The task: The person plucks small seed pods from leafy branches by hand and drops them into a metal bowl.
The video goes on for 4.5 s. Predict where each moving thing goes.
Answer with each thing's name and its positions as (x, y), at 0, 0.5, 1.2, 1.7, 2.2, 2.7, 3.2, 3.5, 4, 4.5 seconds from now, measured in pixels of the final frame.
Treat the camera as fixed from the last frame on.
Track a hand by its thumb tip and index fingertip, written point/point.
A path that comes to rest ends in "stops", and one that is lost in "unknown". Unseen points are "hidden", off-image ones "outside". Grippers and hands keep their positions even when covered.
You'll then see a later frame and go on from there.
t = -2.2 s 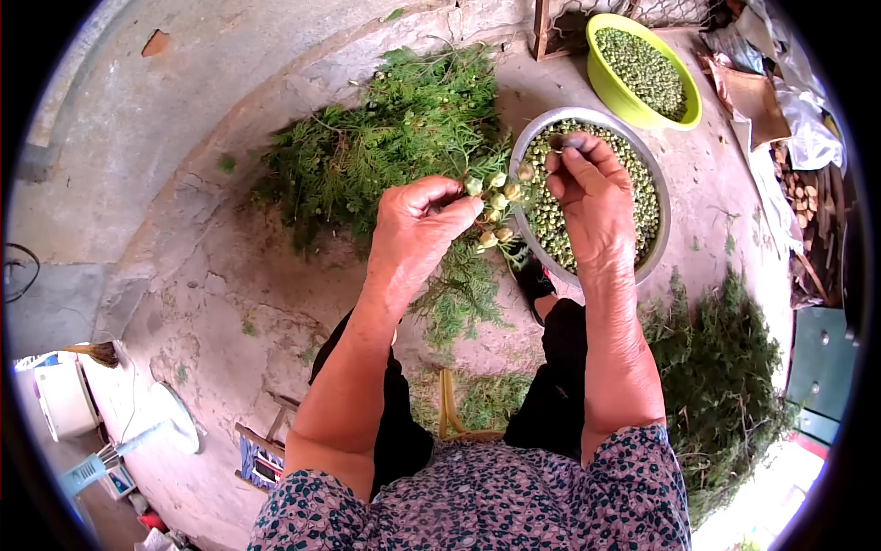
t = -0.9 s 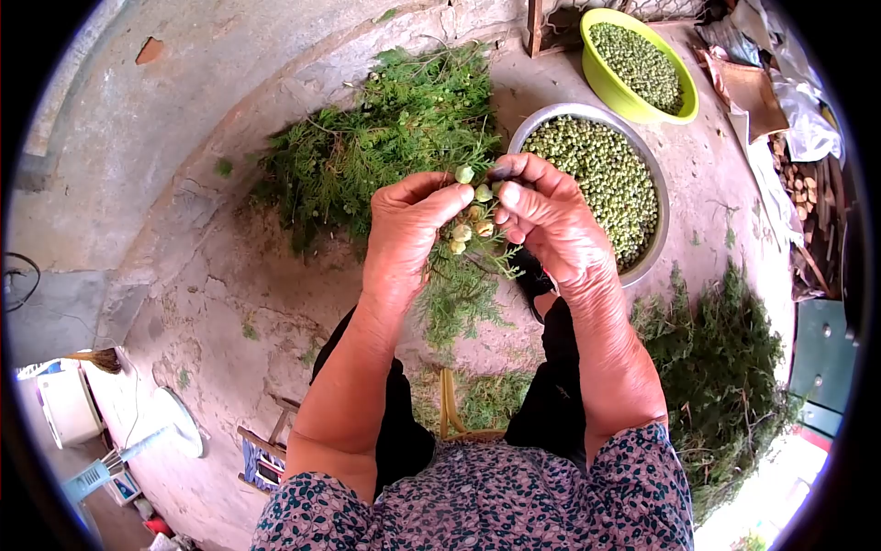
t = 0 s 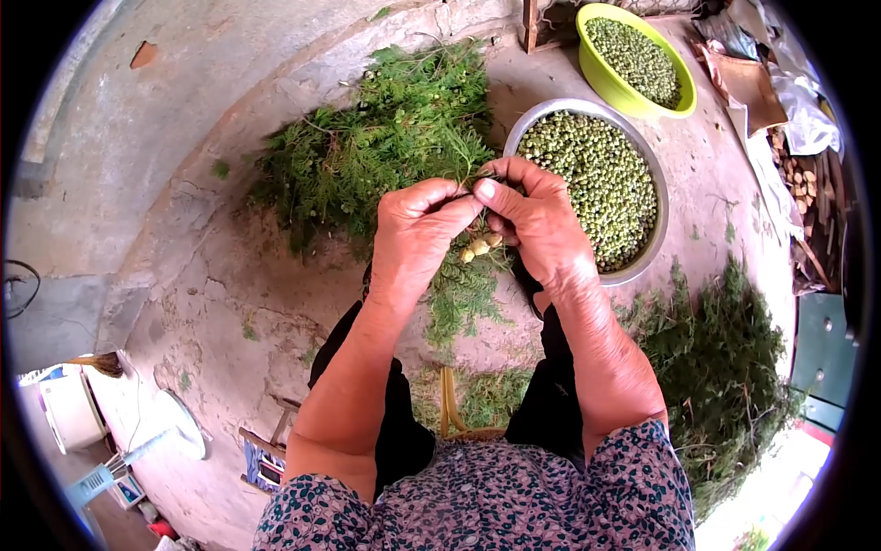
small cypress sprig with seed pods: (471, 214) (471, 198) (472, 192) (465, 194) (471, 201) (489, 207) (469, 189) (462, 180) (462, 178) (466, 185)
left hand: (475, 201)/(469, 204) (467, 181)/(469, 181) (471, 185)/(471, 186) (469, 182)/(469, 186) (485, 194)/(481, 198) (507, 209)/(507, 207) (470, 187)/(468, 200) (459, 176)/(467, 186) (482, 197)/(479, 186) (485, 199)/(482, 200)
right hand: (476, 183)/(480, 178) (647, 141)/(625, 139) (523, 171)/(516, 148) (506, 178)/(494, 169) (505, 165)/(504, 156) (548, 158)/(532, 177) (628, 157)/(615, 157) (662, 166)/(654, 162) (500, 177)/(502, 172) (530, 157)/(511, 166)

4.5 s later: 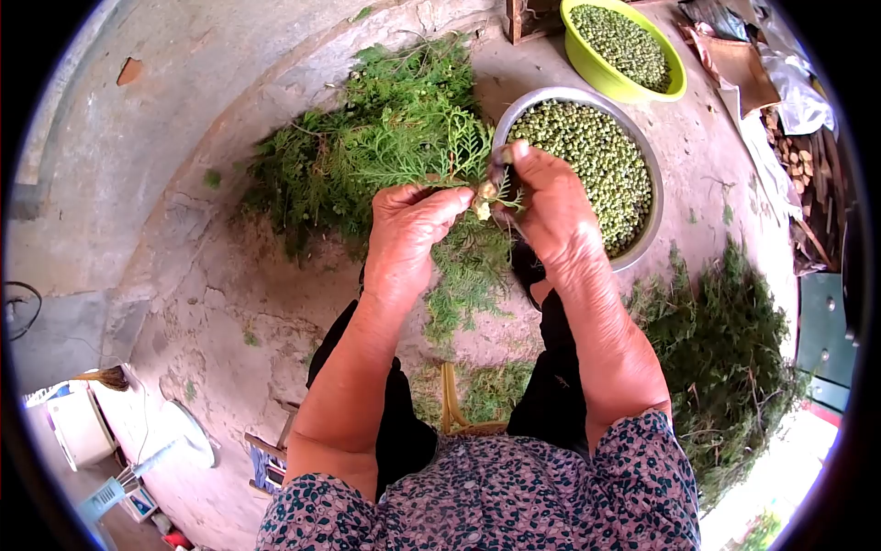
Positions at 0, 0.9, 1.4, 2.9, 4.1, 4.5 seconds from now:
small cypress sprig with seed pods: (447, 179) (497, 162) (615, 297) (517, 389) (471, 360) (487, 386)
left hand: (466, 192)/(463, 193) (512, 191)/(506, 185) (606, 305)/(594, 309) (523, 402)/(516, 410) (432, 329)/(434, 344) (445, 340)/(460, 331)
right hand: (511, 147)/(493, 157) (523, 197)/(533, 175) (633, 329)/(628, 326) (539, 400)/(543, 397) (638, 260)/(652, 234) (526, 392)/(523, 381)

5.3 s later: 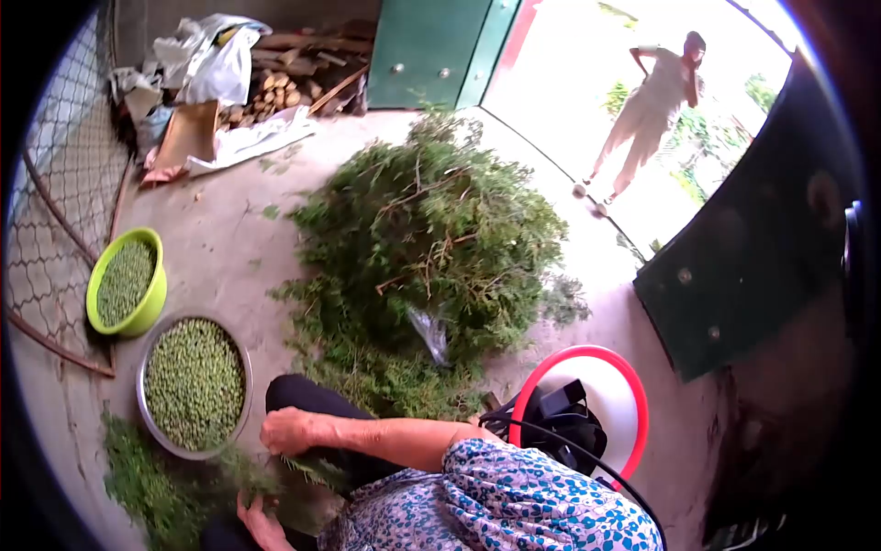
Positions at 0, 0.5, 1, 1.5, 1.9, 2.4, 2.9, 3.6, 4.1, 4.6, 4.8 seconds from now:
small cypress sprig with seed pods: (259, 477) (251, 474) (247, 487) (263, 486) (279, 493) (281, 495) (290, 500) (261, 495) stops
left hand: (259, 495)/(247, 482) (236, 496)/(224, 482) (242, 487)/(238, 479) (240, 482)/(237, 472) (275, 474)/(270, 463) (274, 478)/(275, 469) (272, 478)/(273, 469) (266, 493)/(265, 489) (266, 498)/(266, 496) (258, 498)/(258, 496) (269, 499)/(273, 503)
right hand: (276, 449)/(280, 445) (285, 476)/(282, 473) (287, 502)/(289, 493) (271, 465)/(269, 460) (276, 477)/(274, 469) (279, 483)/(274, 471) (278, 489)/(280, 484) (260, 475)/(250, 470) (261, 492)/(258, 487) (254, 477)/(250, 478) (263, 492)/(258, 488)

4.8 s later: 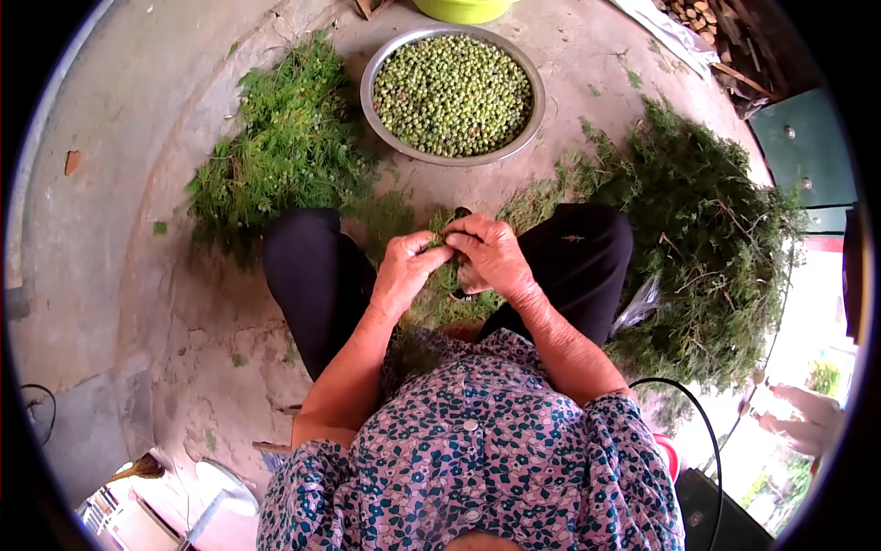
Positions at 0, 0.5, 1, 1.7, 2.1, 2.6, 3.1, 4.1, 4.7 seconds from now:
small cypress sprig with seed pods: (440, 245) (412, 241) (368, 222) (410, 238) (739, 191) hidden hidden hidden hidden
left hand: (447, 251)/(443, 258) (398, 226)/(398, 223) (328, 211)/(339, 236) (355, 198)/(370, 193) (395, 208)/(400, 202) (393, 230)/(395, 222) (421, 313)/(432, 292) (258, 172)/(244, 171) (258, 156)/(263, 163)
right hand: (452, 240)/(450, 231) (492, 138)/(478, 145) (459, 171)/(458, 196) (412, 287)/(407, 289) (764, 228)/(767, 221) (538, 183)/(538, 171) (454, 147)/(446, 137) (394, 163)/(380, 148) (382, 143)/(377, 136)

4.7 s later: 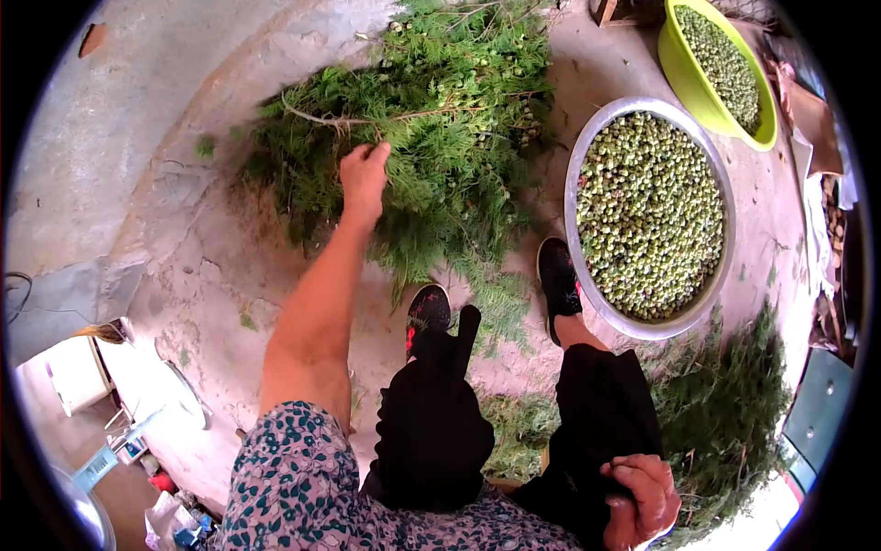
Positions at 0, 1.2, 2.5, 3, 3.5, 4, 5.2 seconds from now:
long-stemmed leafy cypress branch: (420, 135) (431, 162) hidden outside outside outside outside
left hand: (385, 146)/(387, 158) (422, 167)/(412, 163) unknown
right hand: (623, 485)/(626, 466) (603, 503)/(620, 486) unknown

